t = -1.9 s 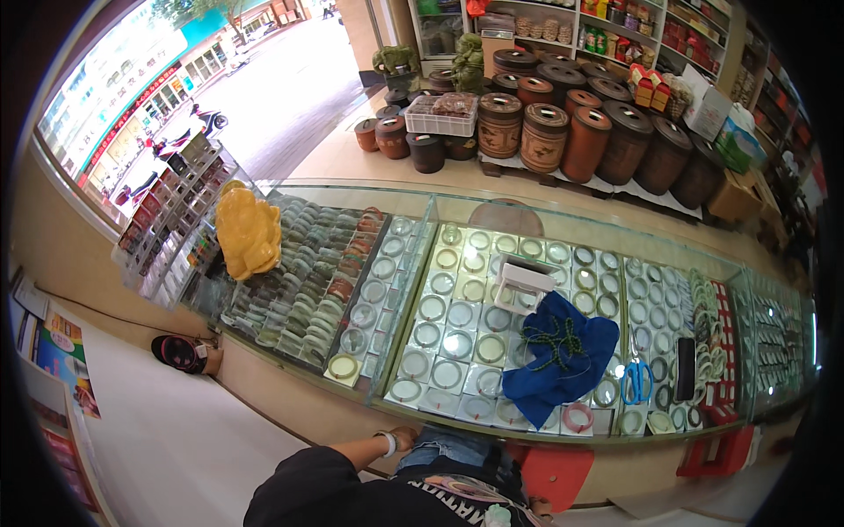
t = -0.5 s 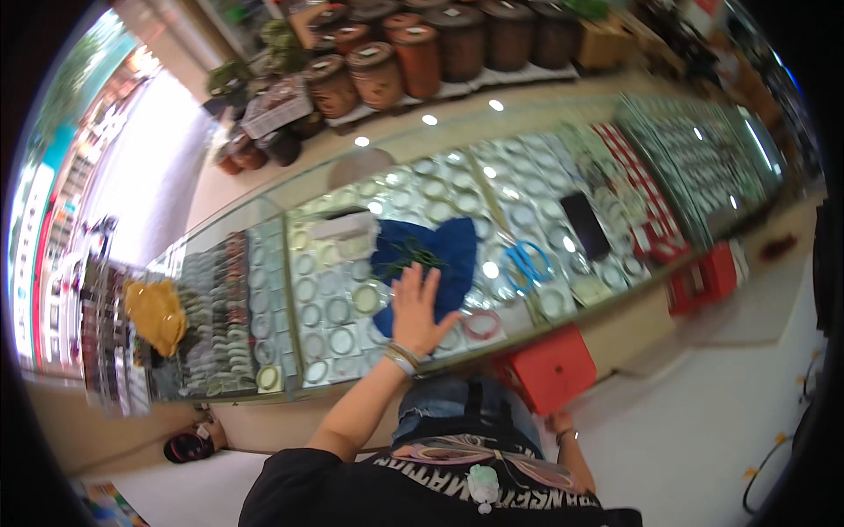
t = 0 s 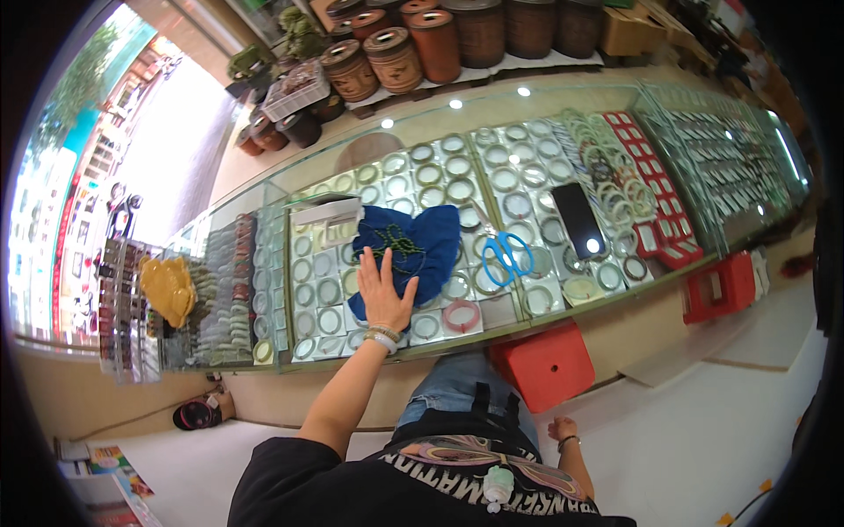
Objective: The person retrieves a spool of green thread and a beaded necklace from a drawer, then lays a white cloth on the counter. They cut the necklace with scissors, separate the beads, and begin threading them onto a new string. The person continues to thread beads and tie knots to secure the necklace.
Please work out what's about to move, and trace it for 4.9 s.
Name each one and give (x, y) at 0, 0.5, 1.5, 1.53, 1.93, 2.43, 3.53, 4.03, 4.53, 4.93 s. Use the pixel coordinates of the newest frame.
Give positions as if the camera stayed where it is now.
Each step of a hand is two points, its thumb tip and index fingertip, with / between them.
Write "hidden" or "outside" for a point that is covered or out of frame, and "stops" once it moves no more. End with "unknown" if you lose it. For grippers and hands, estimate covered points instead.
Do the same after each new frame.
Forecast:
black smartphone: (579, 220) (579, 220) (571, 209) (571, 207) (574, 198) stops
red plastic stool: (546, 366) (585, 369) (626, 357) stops
left hand: (415, 279)/(388, 250) (408, 275)/(383, 248) (399, 260)/(383, 245) (398, 259)/(382, 245) (411, 250)/(390, 237) (404, 251)/(386, 232) (733, 212)/(734, 189) (761, 239)/(764, 219) (768, 230)/(770, 216) (766, 229)/(769, 214)
right hand: (556, 415)/(553, 418) (557, 406)/(554, 408) (552, 250)/(586, 223) (551, 248)/(584, 220) (549, 241)/(586, 206) (596, 271)/(619, 238) (758, 287)/(751, 287) (759, 266)/(754, 266) (752, 273)/(748, 277) (748, 263)/(745, 270)

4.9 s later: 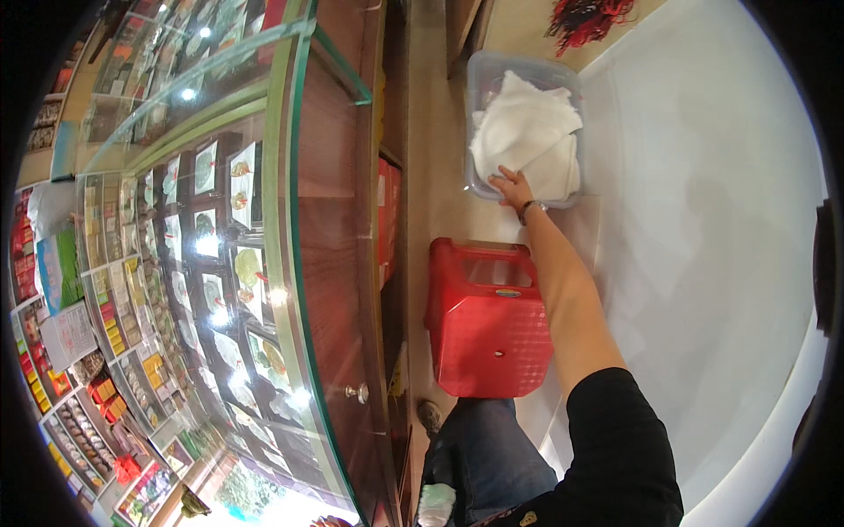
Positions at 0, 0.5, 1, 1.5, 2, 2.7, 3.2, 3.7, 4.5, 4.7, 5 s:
white fluffy cloth: (527, 136) (530, 181) outside outside outside outside outside outside outside outside outside
left hand: outside/(358, 526) (397, 521)/(370, 505) outside outside outside outside outside outside outside outside outside
right hand: (489, 177)/(500, 168) (576, 186)/(569, 163) outside unknown

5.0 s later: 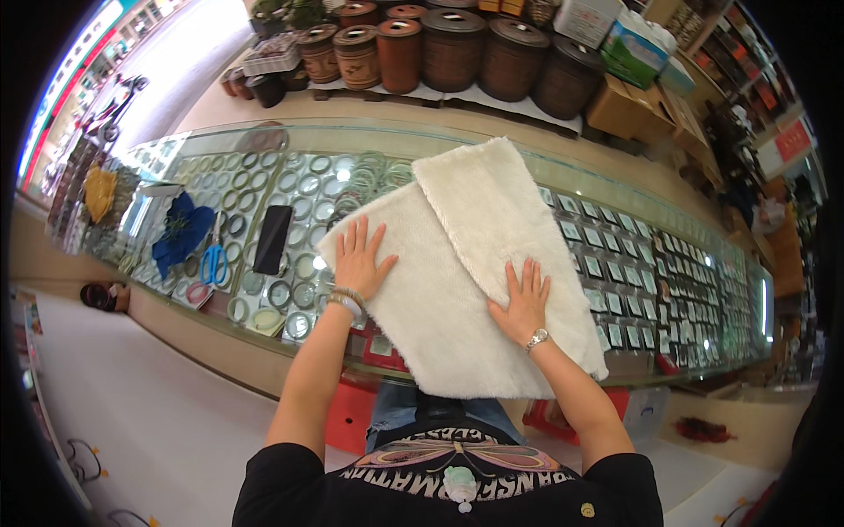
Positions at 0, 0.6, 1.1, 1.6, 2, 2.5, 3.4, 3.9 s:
white fluffy cloth: (462, 270) (435, 239) (422, 235) (439, 233) (439, 233) (439, 233) (439, 233) hidden
black smartphone: (272, 240) (272, 240) (272, 240) (272, 236) (257, 208) (257, 210) (257, 210) hidden
left hand: (392, 257)/(379, 223) (368, 340)/(345, 313) (264, 306)/(234, 293) (240, 283)/(216, 260) (231, 276)/(207, 259) (226, 273)/(204, 259) (232, 280)/(212, 252) (222, 354)/(236, 353)
right hand: (492, 303)/(512, 263) (465, 235)/(444, 203) (451, 254)/(450, 214) (278, 281)/(282, 237) (262, 255)/(274, 213) (281, 275)/(290, 242) (257, 267)/(253, 251) (163, 299)/(149, 279)

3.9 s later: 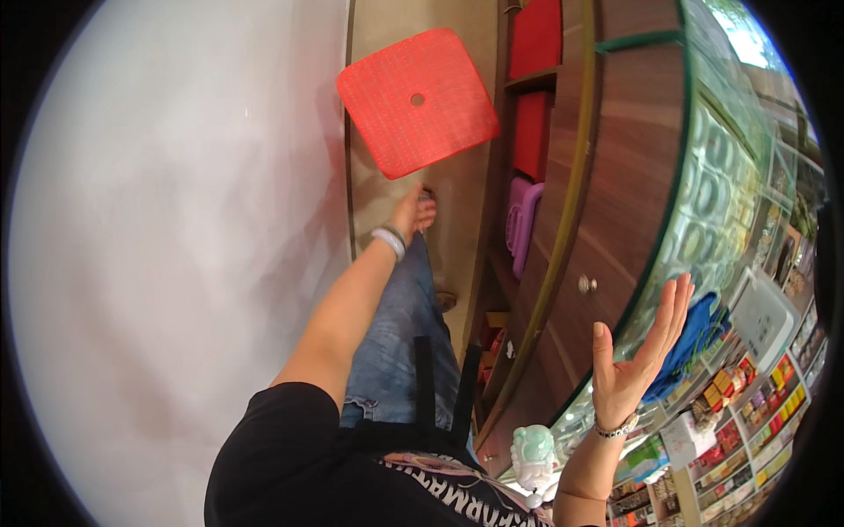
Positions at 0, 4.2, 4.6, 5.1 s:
spool of green thread: hidden hidden (524, 201) (483, 191)
wooden drawer: (534, 296) (534, 296) (534, 296) (531, 216)
left hand: (421, 179)/(427, 190) (525, 258)/(530, 244) (508, 190)/(525, 191) (474, 176)/(494, 188)

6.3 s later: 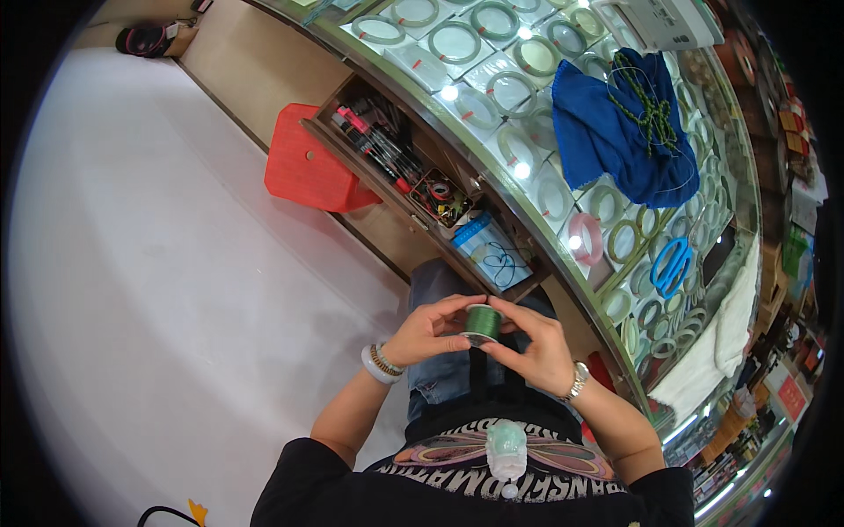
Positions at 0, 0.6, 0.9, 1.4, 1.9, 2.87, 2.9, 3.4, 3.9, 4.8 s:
spool of green thread: (481, 324) (636, 335) (629, 340) (630, 351) (631, 348) (444, 291) (438, 285) (440, 242) (487, 257) (599, 415)
wooden drawer: (425, 191) (425, 191) (425, 191) (425, 191) (425, 191) (451, 242) (452, 239) (482, 253) hidden hidden
left hand: (467, 336)/(479, 295) (373, 162)/(382, 162) (378, 152)/(380, 147) (397, 159)/(397, 151) (392, 168)/(393, 159) (525, 261)/(509, 258) (529, 257)/(516, 251) (633, 253)/(630, 253) (613, 277)/(609, 278) (661, 403)/(658, 404)
right hand: (489, 351)/(495, 300) (629, 358)/(661, 327) (617, 363)/(653, 334) (616, 371)/(650, 347) (616, 369)/(651, 346) (452, 279)/(448, 272) (440, 276)/(434, 269) (440, 235)/(423, 230) (485, 258)/(476, 249) (597, 416)/(596, 406)

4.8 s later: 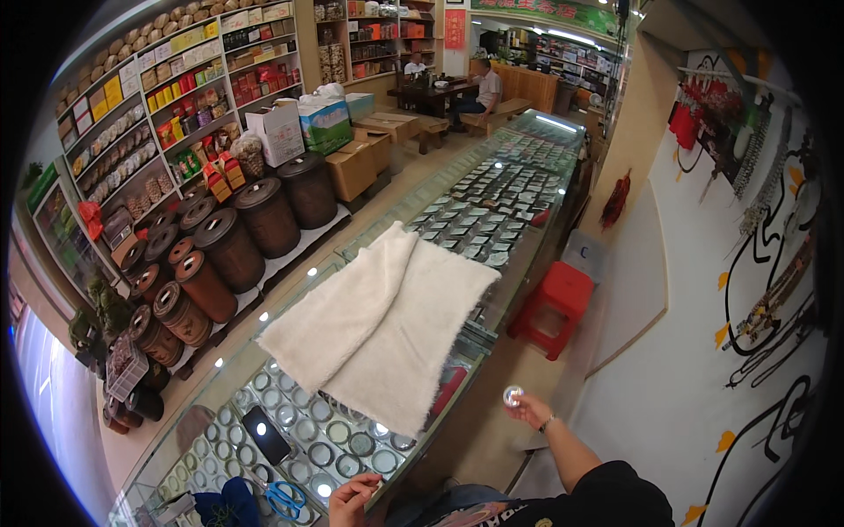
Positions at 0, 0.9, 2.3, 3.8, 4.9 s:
spool of green thread: (513, 397) (490, 278) (430, 270) stops
green beaded necklace: (222, 520) (222, 520) (222, 520) (225, 521) (317, 375)
left hand: (369, 492)/(374, 490) (369, 427)/(374, 426) (435, 346)/(433, 349) outside (307, 388)/(306, 376)
right hand: (515, 396)/(509, 397) (490, 273)/(487, 277) (433, 343)/(431, 344) (426, 350)/(428, 356) (462, 319)/(458, 326)

